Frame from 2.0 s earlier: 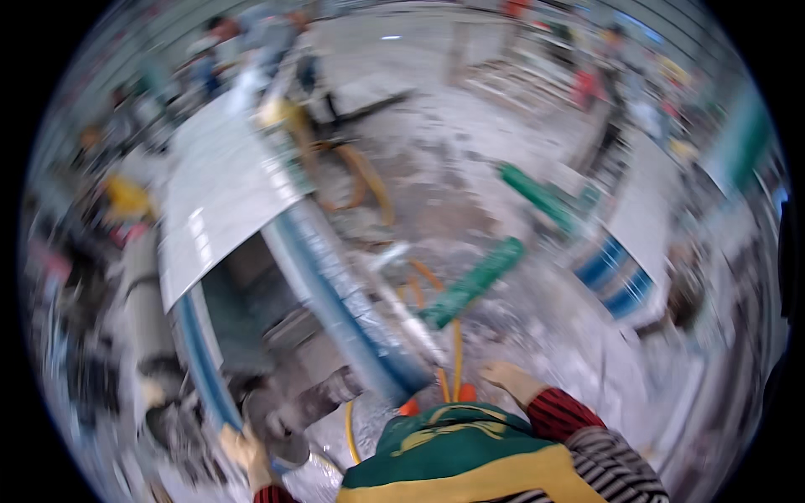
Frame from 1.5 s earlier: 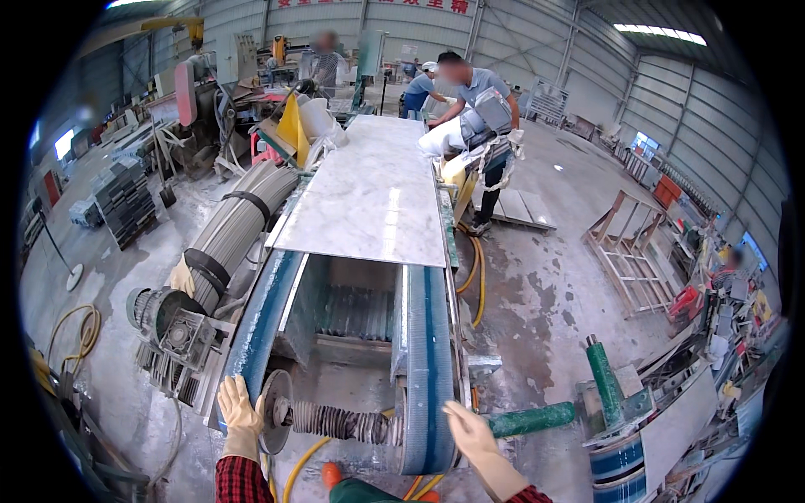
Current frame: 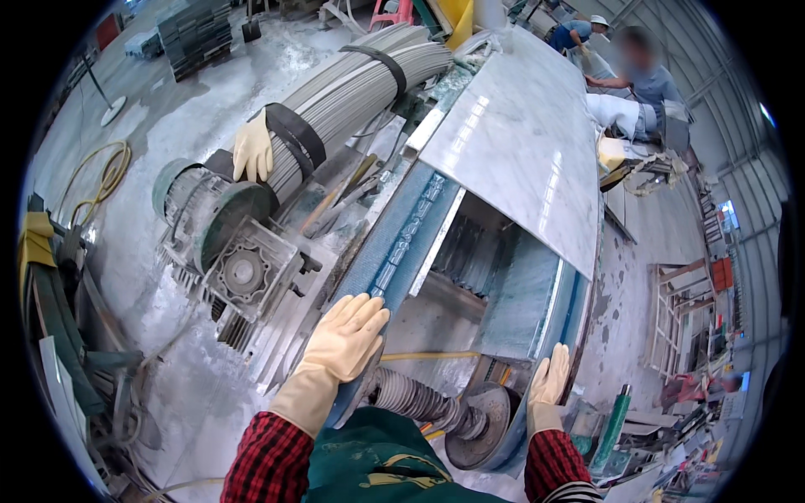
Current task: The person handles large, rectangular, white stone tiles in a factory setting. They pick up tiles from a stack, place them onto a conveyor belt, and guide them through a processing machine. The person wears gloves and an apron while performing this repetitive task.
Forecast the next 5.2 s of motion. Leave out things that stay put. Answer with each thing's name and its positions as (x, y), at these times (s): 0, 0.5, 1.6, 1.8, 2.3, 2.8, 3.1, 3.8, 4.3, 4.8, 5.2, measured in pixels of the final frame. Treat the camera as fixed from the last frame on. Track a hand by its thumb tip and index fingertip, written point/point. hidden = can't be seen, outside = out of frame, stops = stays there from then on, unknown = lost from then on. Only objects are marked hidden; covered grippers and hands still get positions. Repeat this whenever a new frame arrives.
left hand: (378, 338)/(386, 312) (375, 339)/(385, 316) (369, 344)/(379, 323) (369, 346)/(379, 324) (357, 348)/(369, 324) (359, 352)/(371, 329) (361, 353)/(372, 331) (356, 357)/(367, 335) (352, 360)/(364, 338) (355, 366)/(365, 342) (359, 365)/(361, 345)
right hand: (548, 362)/(560, 346) (547, 366)/(560, 350) (542, 369)/(556, 357) (545, 369)/(557, 358) (565, 358)/(556, 369) (569, 361)/(562, 371) (567, 366)/(562, 373) (571, 368)/(574, 369) (562, 360)/(569, 353) (555, 360)/(568, 349) (555, 361)/(570, 350)

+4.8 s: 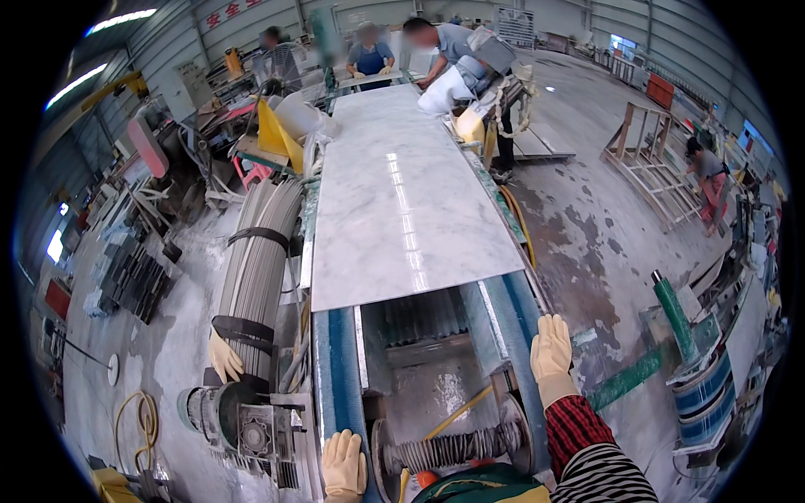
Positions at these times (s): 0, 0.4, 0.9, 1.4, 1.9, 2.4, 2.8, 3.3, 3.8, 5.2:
left hand: (365, 455)/(359, 437) (364, 454)/(356, 440) (348, 478)/(347, 477) (360, 467)/(352, 448) (365, 464)/(356, 444) (363, 465)/(357, 447) (363, 468)/(356, 449) (371, 471)/(361, 453) (369, 474)/(360, 455) (366, 482)/(357, 464)
right hand: (541, 336)/(545, 318) (539, 339)/(544, 319) (540, 342)/(544, 320) (540, 343)/(545, 322) (541, 345)/(546, 324) (543, 347)/(547, 327) (543, 349)/(548, 329) (545, 351)/(549, 331) (546, 351)/(549, 335) (540, 361)/(537, 350)

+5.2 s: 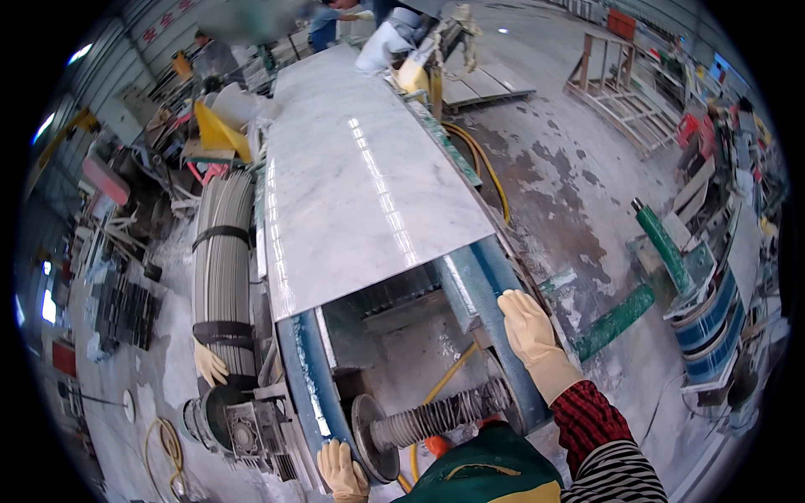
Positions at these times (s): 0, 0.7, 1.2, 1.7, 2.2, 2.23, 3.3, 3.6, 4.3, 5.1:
white marble tile: (371, 233) (375, 238) (375, 233) (373, 211) (374, 207) (374, 208) (389, 242) (351, 267) (332, 240) (326, 226)
left hand: (358, 463)/(344, 446) (359, 285)/(365, 245) (342, 280)/(355, 241) (332, 268)/(346, 230) (330, 270)/(345, 230) (330, 270)/(345, 230) (375, 293)/(379, 254) (395, 355)/(380, 325) (362, 436)/(347, 420) (368, 441)/(352, 426)
right hand: (512, 315)/(507, 304) (506, 324)/(507, 311) (508, 331)/(508, 316) (507, 333)/(507, 312) (508, 336)/(508, 315) (508, 336)/(508, 315) (515, 337)/(512, 323) (491, 341)/(486, 319) (420, 247)/(381, 228) (420, 236)/(383, 219)

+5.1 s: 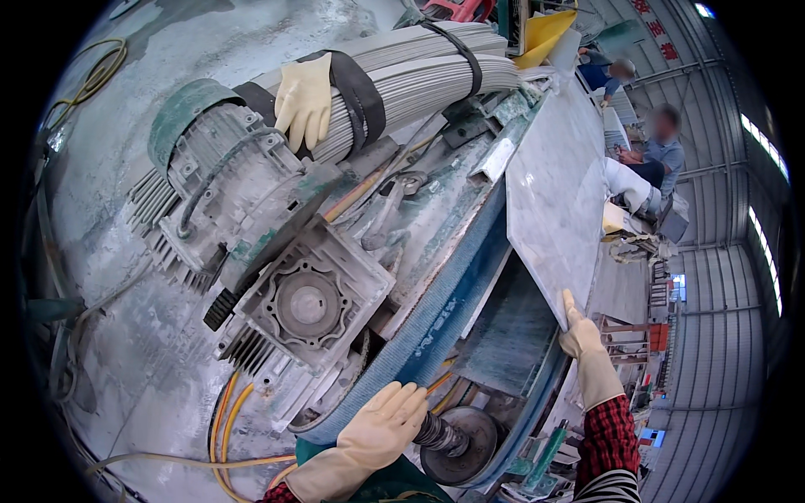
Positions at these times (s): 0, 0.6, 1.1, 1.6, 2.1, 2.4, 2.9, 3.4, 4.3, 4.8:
white marble tile: (552, 239) (553, 235) (531, 263) (497, 338) (485, 427) (473, 421) (518, 464) (598, 497) outside outside
left hand: (413, 426)/(423, 406) (410, 432)/(419, 410) (405, 439)/(418, 421) (402, 449)/(419, 438) (489, 366)/(504, 338) (490, 363)/(466, 345) (541, 433)/(524, 408) (621, 468)/(604, 454) (526, 502)/(515, 497) (524, 499)/(516, 494)
right hand: (570, 332)/(568, 291) (578, 332)/(572, 291) (539, 337)/(542, 301) (477, 389)/(491, 367) (438, 467)/(452, 450) (420, 486)/(408, 480) (405, 478)/(391, 461) (535, 497)/(520, 480) outside outside

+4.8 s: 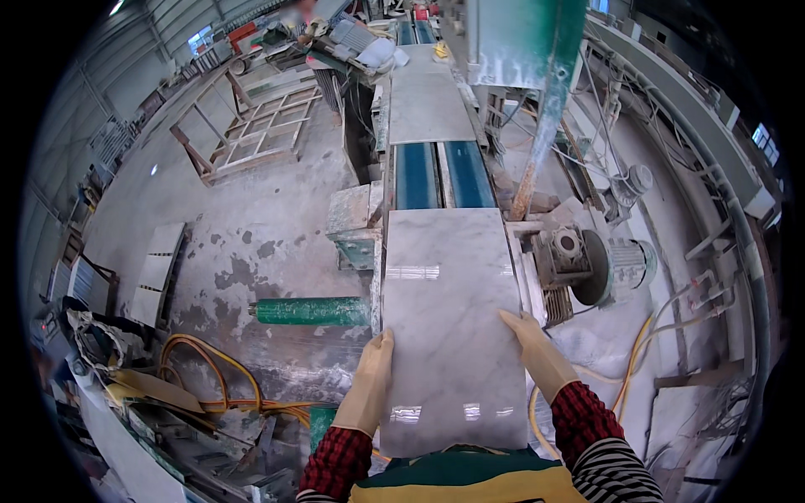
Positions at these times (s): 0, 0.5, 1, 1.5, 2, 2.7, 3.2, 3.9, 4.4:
white marble tile: (453, 324) (444, 265) (441, 234) (441, 220) (439, 212) (442, 216) (428, 220) (438, 214) (431, 226)
left hand: (388, 332)/(391, 335) (393, 361)/(397, 366) (397, 348)/(418, 364) (400, 320)/(416, 337) (401, 308)/(418, 320) (395, 322)/(402, 344) (301, 451)/(323, 458) (352, 484)/(368, 484) outside
right hand: (500, 310)/(502, 313) (506, 348)/(500, 355) (500, 338)/(490, 354) (503, 312)/(484, 333) (502, 297)/(483, 317) (511, 278)/(492, 299) (390, 329)/(397, 330) (474, 248)/(472, 240) (475, 326)/(463, 306)

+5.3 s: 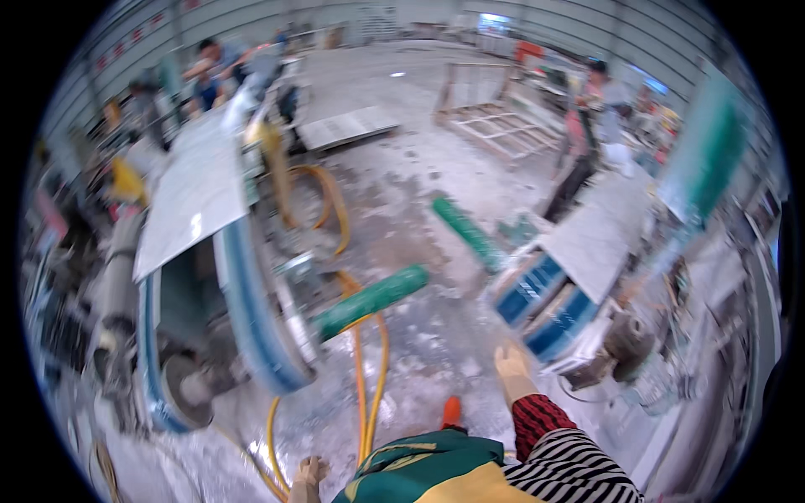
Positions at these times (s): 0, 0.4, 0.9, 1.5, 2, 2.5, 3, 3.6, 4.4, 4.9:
left hand: (314, 453)/(319, 455) (299, 495)/(306, 496) (218, 454)/(225, 452) (164, 368)/(163, 361) (172, 353)/(165, 341) (174, 357)/(158, 340) (184, 365)/(159, 339) (174, 363)/(164, 346) stops
right hand: (498, 349)/(507, 339) (415, 351)/(416, 345) (255, 301)/(253, 293) (259, 289)/(254, 276) (262, 288)/(260, 278) (265, 290)/(264, 279) (267, 292)/(263, 278) (255, 289)/(252, 279) stops

